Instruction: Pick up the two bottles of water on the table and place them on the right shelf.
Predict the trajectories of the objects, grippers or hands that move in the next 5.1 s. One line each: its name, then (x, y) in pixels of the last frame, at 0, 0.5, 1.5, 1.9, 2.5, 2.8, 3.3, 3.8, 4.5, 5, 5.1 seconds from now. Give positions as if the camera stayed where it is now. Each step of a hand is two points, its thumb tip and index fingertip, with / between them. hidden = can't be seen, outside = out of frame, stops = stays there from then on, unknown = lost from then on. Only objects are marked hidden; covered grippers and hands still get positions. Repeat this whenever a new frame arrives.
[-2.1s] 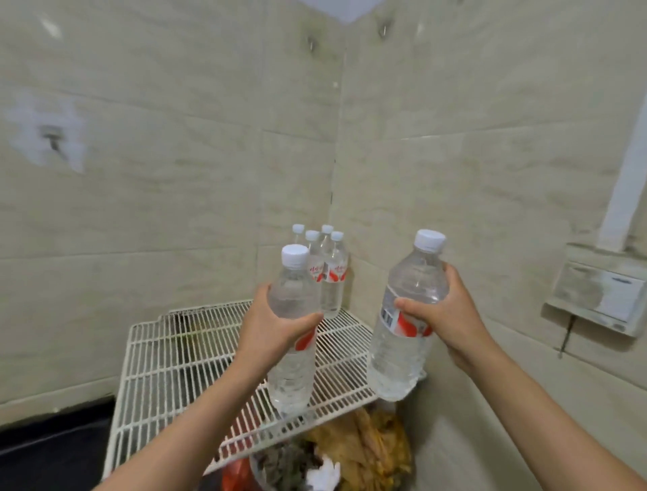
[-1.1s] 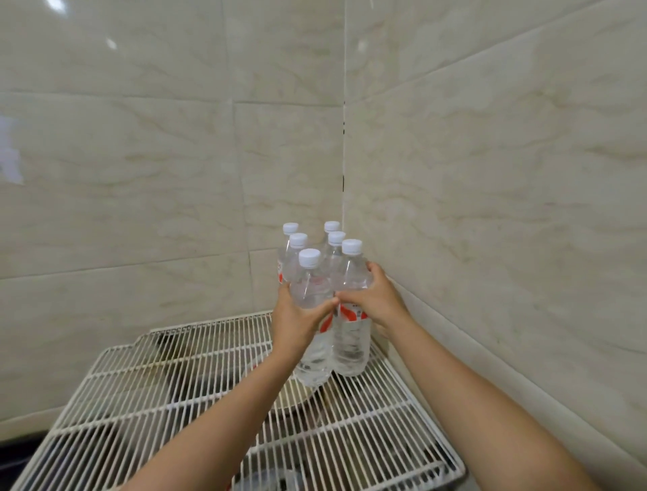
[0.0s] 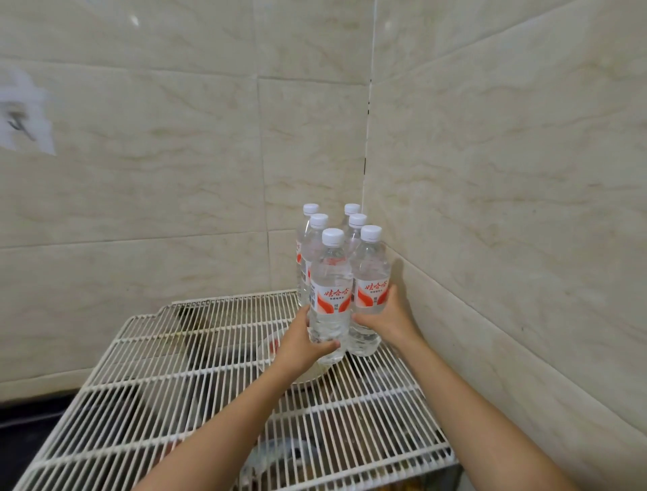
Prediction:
left hand: (342, 342)/(321, 303) (280, 378)/(246, 334) unknown
right hand: (347, 316)/(373, 283) (280, 376)/(300, 324) unknown

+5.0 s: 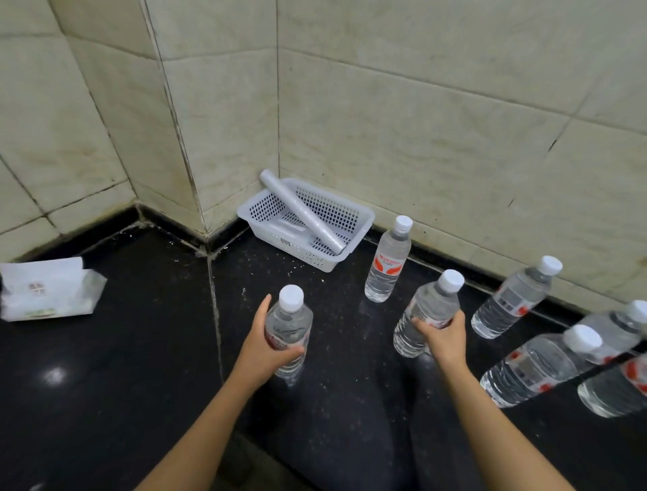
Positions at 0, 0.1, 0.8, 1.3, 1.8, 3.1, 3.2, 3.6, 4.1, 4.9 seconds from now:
water bottle with red label: (288, 332) (290, 332) (298, 332) (295, 338) (329, 410) hidden hidden hidden hidden hidden
water bottle with red label: (427, 315) (424, 318) (404, 330) (412, 374) outside hidden hidden hidden hidden hidden
left hand: (310, 352)/(277, 294) (312, 352)/(281, 299) (322, 345)/(287, 311) (314, 354)/(291, 310) (351, 429)/(338, 370) unknown
right hand: (412, 323)/(441, 307) (402, 320)/(438, 310) (383, 332)/(415, 317) (388, 370)/(416, 359) outside/(477, 484) unknown

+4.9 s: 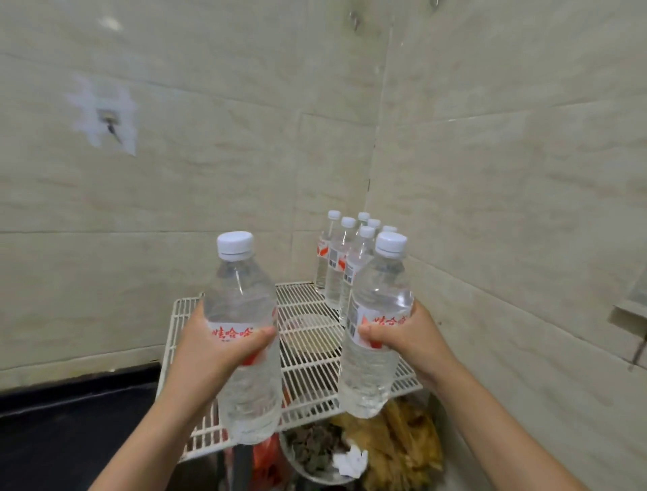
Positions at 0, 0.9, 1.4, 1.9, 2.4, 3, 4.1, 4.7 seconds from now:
water bottle with red label: (243, 337) (291, 268) (249, 244) (265, 232) (271, 237) (273, 237) (295, 248) hidden
water bottle with red label: (375, 326) (324, 281) (293, 247) (300, 250) (301, 249) (303, 248) (320, 249) hidden
left hand: (277, 340)/(261, 296) (280, 282)/(261, 267) (268, 256)/(249, 253) (289, 243)/(269, 235) (285, 263)/(276, 238) (286, 261)/(273, 237) (115, 375)/(90, 364) unknown
right hand: (352, 335)/(363, 300) (304, 283)/(306, 265) (283, 253)/(287, 240) (292, 258)/(295, 243) (299, 216)/(309, 216) (302, 217)/(305, 209) (210, 315)/(197, 298) unknown

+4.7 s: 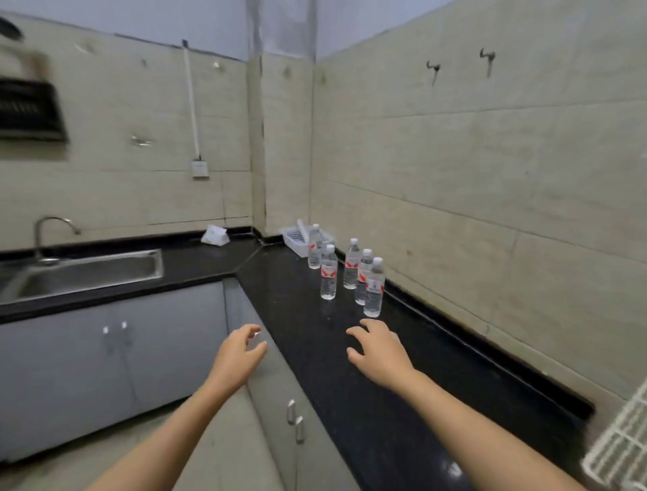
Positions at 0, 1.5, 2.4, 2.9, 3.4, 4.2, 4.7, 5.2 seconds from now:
water bottle with red label: (314, 247) (314, 247) (314, 247) (314, 247) (312, 246) (294, 262) (282, 259) (236, 318)
water bottle with red label: (329, 272) (329, 272) (329, 272) (326, 273) (323, 273) (292, 268) (266, 271) (181, 338)
left hand: (263, 341)/(259, 326) (197, 303)/(197, 301) (263, 271)/(265, 270) (281, 263)/(284, 263) (310, 244)/(312, 231) (289, 254)/(299, 250) (272, 252)/(285, 241) (221, 309)/(242, 298)
right hand: (347, 344)/(346, 323) (242, 300)/(245, 297) (314, 278)/(325, 277) (314, 268)/(335, 263) (316, 266)/(334, 263) (288, 258)/(303, 259) (265, 260)/(274, 258) (186, 318)/(190, 328)

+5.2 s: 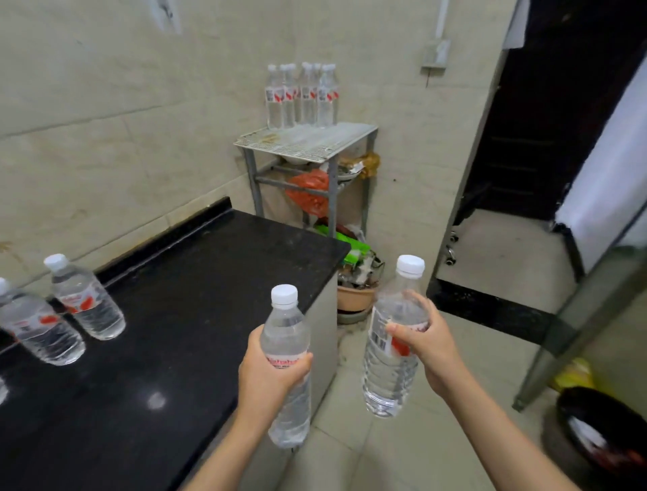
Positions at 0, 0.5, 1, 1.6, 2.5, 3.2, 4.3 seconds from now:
water bottle with red label: (287, 366) (387, 283) (433, 202) (424, 142) (322, 102) (316, 101) (291, 99)
water bottle with red label: (395, 337) (454, 266) (479, 198) (449, 144) (350, 92) (336, 103) (300, 99)
left hand: (312, 355)/(283, 325) (408, 287)/(388, 264) (446, 194)/(435, 189) (438, 127)/(416, 129) (332, 96)/(317, 91) (328, 95)/(300, 83) (298, 97)/(285, 87)
right hand: (384, 331)/(396, 290) (452, 256)/(453, 234) (478, 189)/(477, 176) (449, 139)/(445, 126) (348, 79)/(345, 68) (335, 95)/(329, 83) (296, 91)/(299, 78)

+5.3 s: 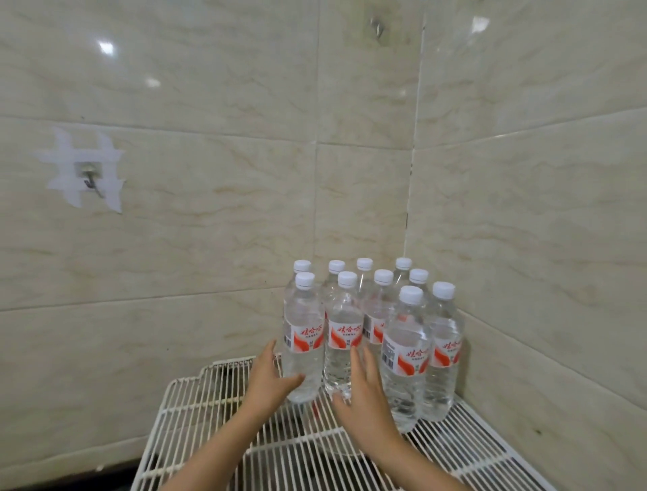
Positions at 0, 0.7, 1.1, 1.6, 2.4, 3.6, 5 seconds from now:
left hand: (307, 379)/(275, 336) outside unknown
right hand: (331, 384)/(357, 333) outside/(286, 459) unknown

